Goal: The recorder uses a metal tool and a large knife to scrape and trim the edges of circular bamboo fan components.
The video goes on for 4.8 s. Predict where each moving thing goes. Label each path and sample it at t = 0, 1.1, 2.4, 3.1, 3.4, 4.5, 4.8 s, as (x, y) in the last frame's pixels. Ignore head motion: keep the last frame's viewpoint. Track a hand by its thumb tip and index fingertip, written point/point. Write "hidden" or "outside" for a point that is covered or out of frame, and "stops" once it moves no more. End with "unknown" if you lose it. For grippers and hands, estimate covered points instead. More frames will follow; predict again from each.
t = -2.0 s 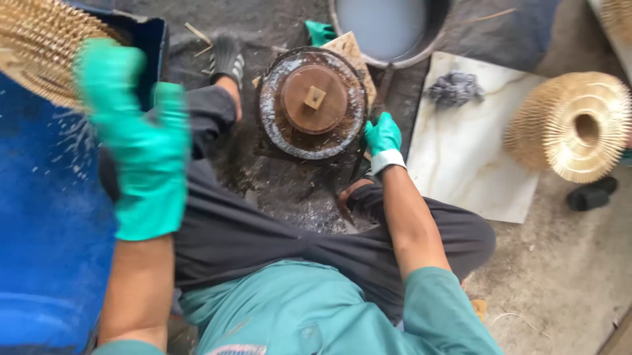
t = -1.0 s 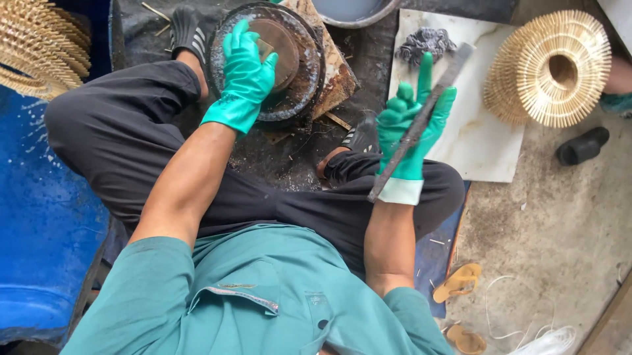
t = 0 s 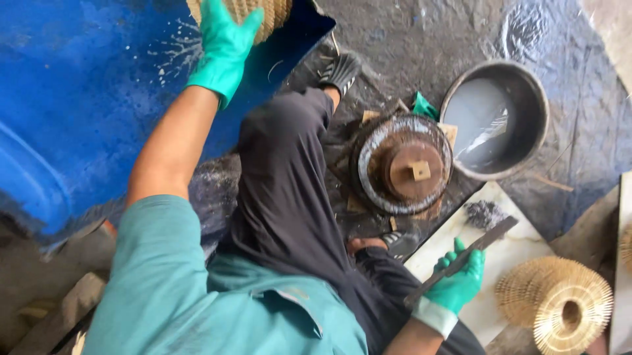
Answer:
long dark metal knife: (462, 259) (538, 294) (463, 298) (440, 286) (443, 294) (441, 287) (445, 295)
spoked bamboo ring: hidden outside (453, 163) (455, 181) (460, 188) (463, 194) (453, 184)
right hand: (493, 261)/(485, 249) (564, 277)/(549, 268) (487, 296)/(497, 268) (452, 281)/(458, 250) (460, 286)/(467, 254) (448, 286)/(452, 252) (459, 285)/(465, 251)

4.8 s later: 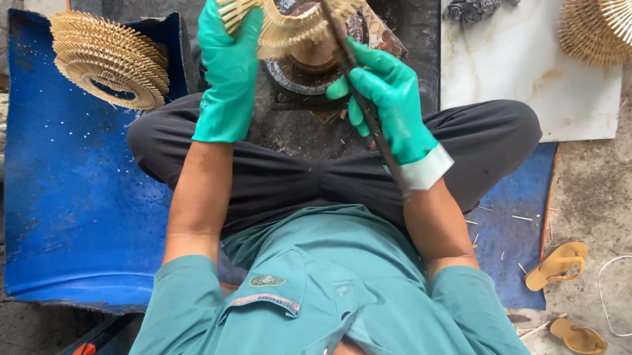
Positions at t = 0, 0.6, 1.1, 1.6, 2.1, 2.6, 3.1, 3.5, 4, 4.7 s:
long dark metal knife: (362, 97) (353, 99) (350, 99) (355, 97) (352, 100) (347, 103) (353, 103) (348, 104) (361, 105) (344, 107)
spoked bamboo ring: (294, 6) (293, 15) (291, 14) (288, 13) (285, 18) (287, 20) (298, 19) (291, 21) (285, 23) (288, 27)
left hand: (257, 15)/outside (256, 17)/(246, 3) (263, 26)/outside (251, 20)/(240, 6) (252, 22)/(244, 10) (249, 23)/(240, 9) (271, 31)/(254, 2) (257, 24)/(245, 11) (272, 32)/(246, 3) (250, 24)/(242, 13)
right hand: (354, 75)/(342, 44) (345, 85)/(335, 58) (349, 86)/(332, 58) (344, 85)/(330, 57) (346, 82)/(334, 52) (345, 87)/(332, 60) (349, 85)/(335, 55) (351, 83)/(340, 56) (357, 84)/(342, 55) (344, 90)/(333, 63)

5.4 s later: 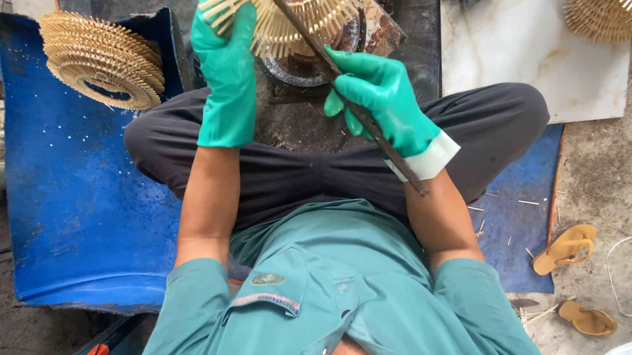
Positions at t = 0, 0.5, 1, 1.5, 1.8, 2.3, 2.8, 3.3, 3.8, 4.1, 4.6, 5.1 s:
long dark metal knife: (347, 94) (350, 96) (347, 98) (355, 101) (343, 101) (354, 101) (353, 102) (355, 101) (349, 104) (353, 106) (350, 113) (348, 108)
spoked bamboo ring: (284, 6) (290, 8) (293, 10) (289, 10) (288, 12) (281, 12) (285, 19) (283, 17) (297, 18) (287, 20) (289, 28) (283, 30)
left hand: (247, 10)/outside (255, 8)/outside (247, 14)/outside (263, 20)/outside (243, 16)/(235, 2) (257, 27)/outside (238, 20)/(233, 10) (243, 23)/(231, 8) (257, 26)/(241, 6) (244, 27)/(233, 13) (244, 28)/(236, 19) (255, 41)/(234, 19)
right hand: (348, 71)/(335, 38) (346, 79)/(332, 52) (346, 75)/(333, 47) (347, 74)/(331, 44) (343, 78)/(330, 50) (345, 75)/(329, 47) (339, 83)/(325, 58) (344, 77)/(331, 47) (340, 88)/(326, 62) (339, 78)/(325, 52) (336, 88)/(321, 64) (338, 85)/(322, 61)

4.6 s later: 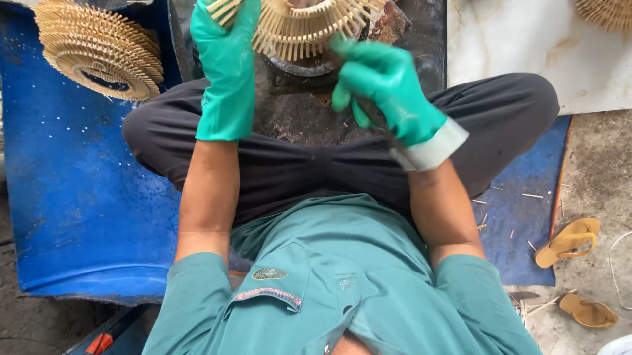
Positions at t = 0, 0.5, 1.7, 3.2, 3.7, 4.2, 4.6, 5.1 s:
long dark metal knife: (363, 101) (362, 95) (441, 88) hidden hidden hidden hidden (413, 58)
spoked bamboo ring: (300, 6) (294, 8) (243, 18) (340, 60) (329, 77) (326, 64) (324, 53) (323, 63)
round turntable with wooden hub: (315, 32) (315, 32) (315, 32) (315, 32) (315, 32) (320, 23) (323, 17) (323, 34)
left hand: (252, 6)/outside (264, 21)/outside (227, 8)/(214, 8) (316, 44)/(308, 27) (316, 36)/(315, 37) unknown
right hand: (350, 74)/(334, 47) (353, 70)/(335, 44) (432, 42)/(421, 18) (413, 55)/(409, 50) (336, 30)/(349, 27) unknown

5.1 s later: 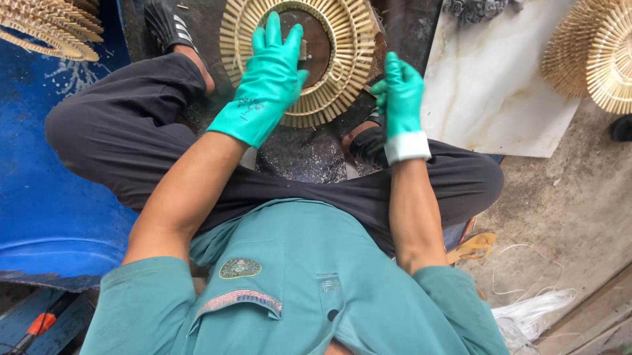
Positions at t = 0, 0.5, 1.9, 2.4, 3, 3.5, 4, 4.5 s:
long dark metal knife: (393, 61) (449, 98) (377, 141) (382, 135) (364, 122) (367, 158) (373, 160) (382, 137)
spoked bamboo ring: (297, 49) (293, 45) (289, 53) (287, 42) (289, 46) (284, 46) (288, 48) (293, 49)
round turntable with wooden hub: (297, 49) (297, 49) (314, 54) (311, 42) (310, 49) (306, 55) (309, 56) (313, 57)
right hand: (392, 58)/(383, 63) (444, 94)/(468, 54) (379, 132)/(375, 110) (383, 133)/(380, 110) (364, 118)/(361, 95) (374, 145)/(366, 129) (373, 147)/(365, 128) (383, 128)/(377, 108)

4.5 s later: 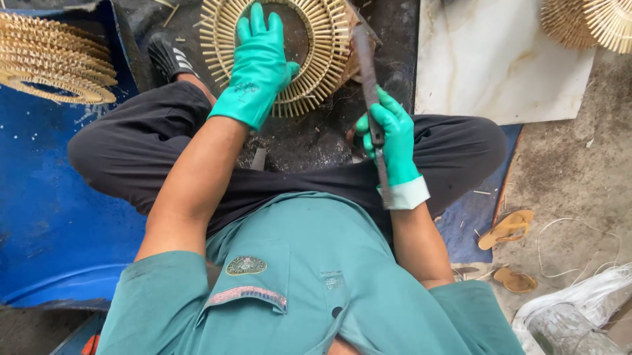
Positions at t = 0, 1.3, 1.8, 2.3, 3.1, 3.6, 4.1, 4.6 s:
long dark metal knife: (373, 116) (369, 121) (375, 123) (386, 135) (417, 127) (380, 113) (376, 118) (384, 3)
spoked bamboo ring: (275, 39) (277, 35) (285, 33) (295, 31) (282, 38) (281, 36) (282, 33) (286, 28)
round turntable with wooden hub: (276, 39) (274, 37) (279, 37) (284, 38) (276, 44) (278, 40) (278, 37) (257, 40)
left hand: (293, 67)/(269, 11) (294, 68)/(294, 13) (305, 62)/outside (303, 59)/(294, 5) (302, 71)/(283, 6) (295, 67)/(298, 11) (296, 70)/(300, 15) (232, 42)/(226, 19)
right hand: (372, 107)/(365, 87) (368, 116)/(364, 96) (380, 111)/(383, 89) (350, 115)/(355, 96) (366, 96)/(369, 84) (381, 94)/(381, 66) (374, 97)/(373, 73) (377, 26)/outside

